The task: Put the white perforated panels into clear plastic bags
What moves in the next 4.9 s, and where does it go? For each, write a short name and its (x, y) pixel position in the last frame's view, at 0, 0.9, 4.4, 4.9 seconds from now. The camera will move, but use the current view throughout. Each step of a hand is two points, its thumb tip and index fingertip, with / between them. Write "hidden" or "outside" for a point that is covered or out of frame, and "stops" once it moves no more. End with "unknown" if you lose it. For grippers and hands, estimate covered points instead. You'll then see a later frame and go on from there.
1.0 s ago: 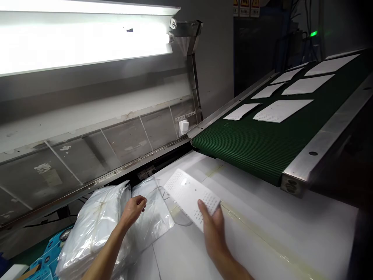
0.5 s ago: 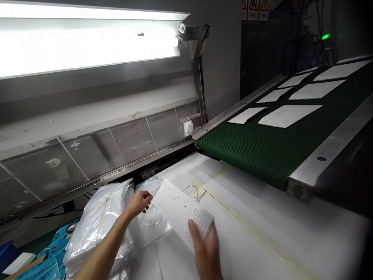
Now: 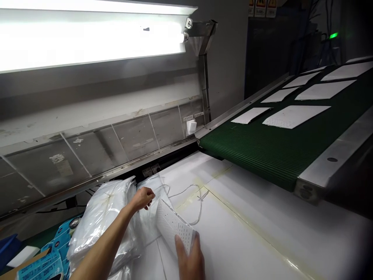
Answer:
stack of white perforated panels: (175, 228) (175, 212) (253, 250) (262, 252)
clear plastic bag: (153, 214) (160, 212) (220, 237) (240, 233)
left hand: (157, 195)/(155, 200) (161, 193)/(159, 200) (218, 240)/(216, 227) (218, 216)/(217, 216)
right hand: (179, 235)/(185, 231) (181, 211)/(183, 201) unknown

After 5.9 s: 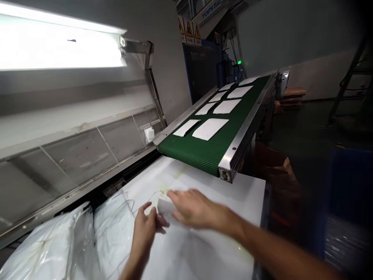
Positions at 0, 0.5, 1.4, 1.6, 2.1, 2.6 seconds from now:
stack of white perforated panels: (167, 214) (162, 226) (155, 229) (154, 231) (155, 234) (142, 229)
clear plastic bag: (167, 218) (166, 230) (156, 229) (155, 230) (156, 231) (139, 215)
left hand: (159, 207)/(159, 208) (151, 226)/(157, 227) (142, 232)/(149, 232) (142, 232)/(148, 232) (140, 233)/(148, 236) (108, 207)/(117, 204)
right hand: (175, 211)/(170, 204) (155, 224)/(152, 210) (179, 228)/(173, 227) (176, 229)/(167, 218) (178, 230)/(174, 233) (152, 196)/(153, 197)

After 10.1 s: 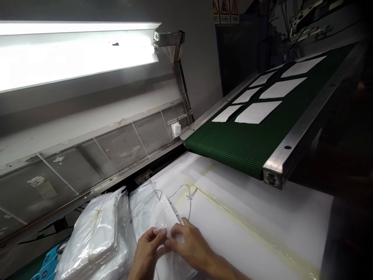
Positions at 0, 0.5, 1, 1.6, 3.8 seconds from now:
stack of white perforated panels: (172, 232) (172, 232) (184, 250) (185, 244) (153, 252)
clear plastic bag: (166, 253) (175, 248) (175, 241) (178, 223) (169, 242)
left hand: (166, 228)/(164, 236) (165, 236)/(161, 237) (165, 216)/(171, 225) (171, 241)/(167, 227) (145, 218)/(155, 217)
right hand: (171, 237)/(173, 241) (193, 216)/(192, 219) (209, 269)/(204, 262) (196, 250)/(197, 214) (175, 219)/(173, 216)

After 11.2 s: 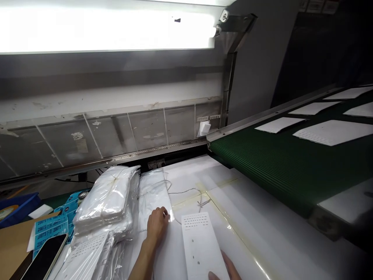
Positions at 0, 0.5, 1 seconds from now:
left hand: (167, 216)/(167, 218) (158, 213)/(159, 207) (167, 213)/(168, 215)

